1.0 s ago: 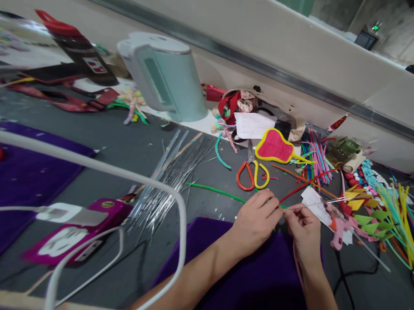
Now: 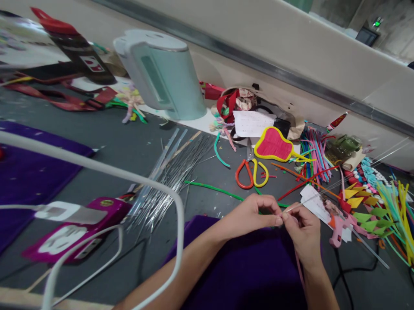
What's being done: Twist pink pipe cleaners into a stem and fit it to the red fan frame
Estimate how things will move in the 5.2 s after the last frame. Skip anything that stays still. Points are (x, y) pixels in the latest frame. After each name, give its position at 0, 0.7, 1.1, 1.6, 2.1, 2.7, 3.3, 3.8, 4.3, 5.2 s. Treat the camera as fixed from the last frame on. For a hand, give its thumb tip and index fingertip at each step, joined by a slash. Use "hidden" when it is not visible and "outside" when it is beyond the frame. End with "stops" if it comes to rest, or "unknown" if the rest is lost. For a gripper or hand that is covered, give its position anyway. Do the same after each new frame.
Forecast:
pink pipe cleaner: (298, 261) (285, 207) (283, 209) (297, 260) (285, 208) (283, 209) (278, 222) (283, 210) stops
thin silver wire: (317, 196) (329, 202) (326, 201) (318, 194) (327, 194) (333, 210) (324, 211) (331, 209) (329, 221) (330, 228)
left hand: (284, 224)/(280, 223) (277, 208)/(279, 211) (279, 209)/(279, 217) (282, 219)/(277, 223) (279, 209)/(278, 212) (275, 209)/(282, 212) (280, 226)/(274, 229) (280, 210)/(279, 213) (277, 207)/(280, 212) (271, 211)/(280, 217)
right hand: (284, 214)/(283, 220) (285, 209)/(282, 210) (284, 213)/(280, 214) (282, 215)/(283, 221) (285, 208)/(284, 212) (286, 212)/(282, 212) (279, 223)/(277, 226) (284, 213)/(282, 215) (284, 214)/(280, 213) (283, 218)/(278, 216)

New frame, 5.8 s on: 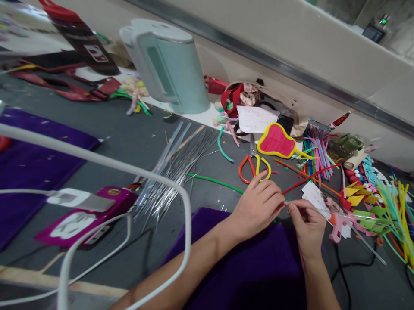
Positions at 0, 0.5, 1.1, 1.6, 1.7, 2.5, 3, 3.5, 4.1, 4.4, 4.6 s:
pink pipe cleaner: (287, 204) (285, 204) (285, 205) (287, 205) (286, 205) (286, 205) (285, 206) (300, 239) (285, 203) (284, 205) (284, 207)
thin silver wire: (333, 214) (332, 222) (331, 224) (332, 221) (332, 222) (335, 232) (335, 230) (334, 216) (317, 211) (322, 214) (319, 218)
left hand: (284, 203)/(282, 205) (279, 202)/(281, 206) (277, 202)/(282, 206) (282, 203)/(283, 203) (282, 203)/(281, 205) (279, 202)/(281, 206) (279, 204)/(282, 208) (282, 210)/(282, 167) (280, 202)/(283, 206) (282, 206)/(281, 210) (283, 209)/(280, 214)

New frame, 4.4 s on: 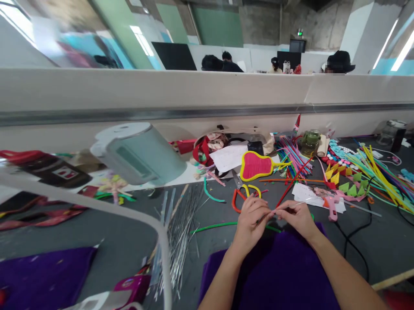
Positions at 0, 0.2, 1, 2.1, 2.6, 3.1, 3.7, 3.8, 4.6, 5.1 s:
left hand: (272, 213)/(273, 217) (273, 215)/(273, 220) (272, 212)/(271, 209) (270, 216)/(275, 219) (272, 219)/(273, 215) (269, 213)/(273, 216) (267, 216)/(274, 218) (267, 216)/(273, 219) (267, 213)/(274, 214) (272, 214)/(273, 219)

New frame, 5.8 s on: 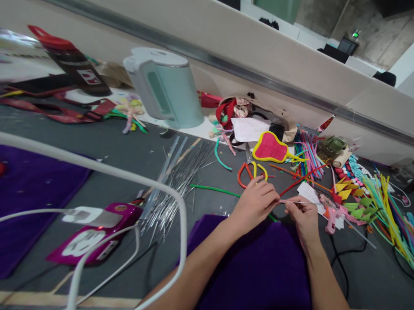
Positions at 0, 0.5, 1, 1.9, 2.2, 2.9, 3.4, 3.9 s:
thin silver wire: (310, 203) (314, 206) (313, 203) (314, 208) (316, 208) (324, 201) (325, 200) (319, 201)

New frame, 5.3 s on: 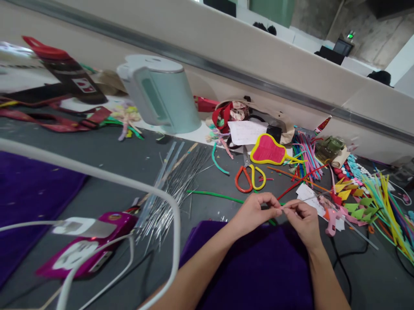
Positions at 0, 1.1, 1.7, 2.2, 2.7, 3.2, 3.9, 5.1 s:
thin silver wire: (314, 198) (318, 208) (318, 207) (326, 208) (328, 213) (326, 215) (328, 214) (338, 228)
left hand: (282, 212)/(279, 212) (279, 209)/(279, 216) (281, 212)/(276, 217) (278, 205)/(282, 208) (280, 209)/(281, 215) (281, 212)/(280, 212) (277, 205)/(280, 209) (273, 212)/(277, 219)

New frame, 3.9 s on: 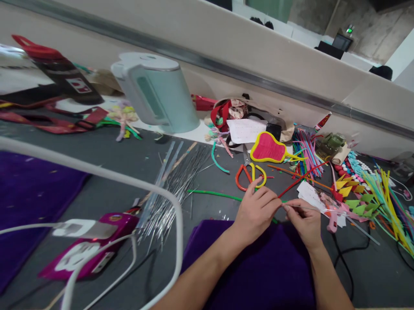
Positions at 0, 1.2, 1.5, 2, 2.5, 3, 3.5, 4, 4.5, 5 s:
pink pipe cleaner: (284, 205) (280, 211) (277, 220) (278, 191) (254, 220) (267, 200) (334, 218) (341, 220) (326, 236) (288, 237)
thin silver wire: (330, 211) (340, 225) (330, 222) (323, 221) (305, 256) (294, 242) (314, 183) (306, 209) (303, 204) (307, 210)
left hand: (278, 203)/(282, 206) (274, 210)/(279, 217) (280, 224)/(276, 226) (279, 197)/(279, 193) (280, 169)/(276, 171) (299, 176)/(298, 173) (325, 180)/(317, 182) (320, 199)/(311, 198) (315, 201)/(308, 201) (317, 203)/(309, 205)
right hand: (286, 208)/(283, 209) (284, 215)/(279, 213) (281, 223)/(277, 223) (286, 194)/(283, 197) (300, 218)/(286, 207) (291, 216)/(283, 218) (339, 181)/(322, 178) (334, 170)/(327, 179) (321, 183)/(313, 189) (319, 189)/(315, 192)

